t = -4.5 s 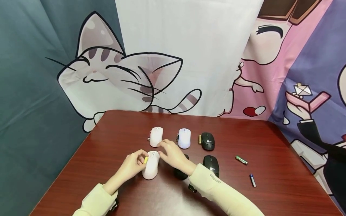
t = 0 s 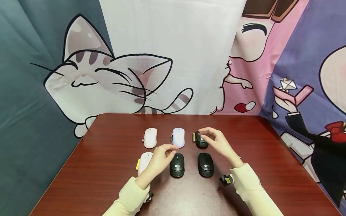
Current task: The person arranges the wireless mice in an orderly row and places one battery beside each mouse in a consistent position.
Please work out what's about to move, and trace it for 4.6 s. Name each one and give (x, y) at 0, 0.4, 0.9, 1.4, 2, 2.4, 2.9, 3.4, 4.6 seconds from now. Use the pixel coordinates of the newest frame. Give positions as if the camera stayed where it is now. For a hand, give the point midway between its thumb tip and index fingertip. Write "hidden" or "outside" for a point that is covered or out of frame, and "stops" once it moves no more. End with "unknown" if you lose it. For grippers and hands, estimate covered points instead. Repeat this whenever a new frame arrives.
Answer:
blue and silver battery: (245, 174) (245, 174) (245, 174) (245, 174) hidden hidden hidden hidden (207, 146)
left hand: (176, 151) (199, 158) (222, 169) (242, 180) (253, 182) (250, 186) (253, 187) (250, 184) (207, 151)
right hand: (200, 134) (218, 133) (236, 133) (248, 133) (255, 131) (253, 132) (251, 133) (251, 132) (239, 131)

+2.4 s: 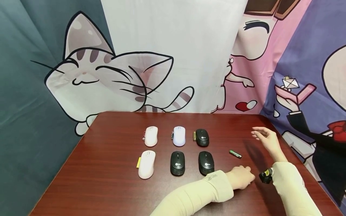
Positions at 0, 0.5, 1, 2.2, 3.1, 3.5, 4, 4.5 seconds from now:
blue and silver battery: hidden hidden hidden (208, 145) (173, 144) (171, 148) (169, 150) (168, 154)
left hand: (251, 185) (254, 186) (251, 183) (208, 150) (174, 147) (172, 151) (169, 151) (168, 158)
right hand: (254, 131) (252, 132) (252, 131) (240, 130) (227, 129) (215, 132) (197, 141) (180, 152)

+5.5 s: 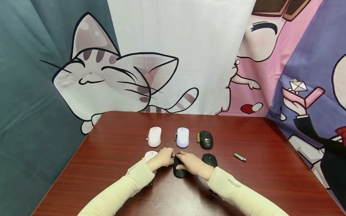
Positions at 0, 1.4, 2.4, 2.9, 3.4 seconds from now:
left hand: (172, 161) (173, 159) (207, 160) (227, 162) (233, 160)
right hand: (176, 163) (177, 160) (221, 132) (239, 133) (252, 133)

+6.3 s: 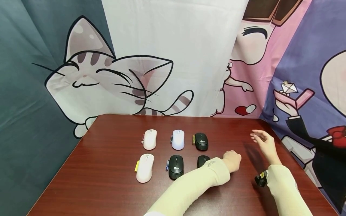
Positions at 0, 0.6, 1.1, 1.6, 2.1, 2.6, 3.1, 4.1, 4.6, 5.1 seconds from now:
green and silver battery: hidden hidden hidden (210, 144) (198, 145) (192, 150) (193, 155) (196, 166) stops
right hand: (254, 133) (251, 133) (242, 131) (229, 132) (216, 139) (203, 152) (200, 166) stops

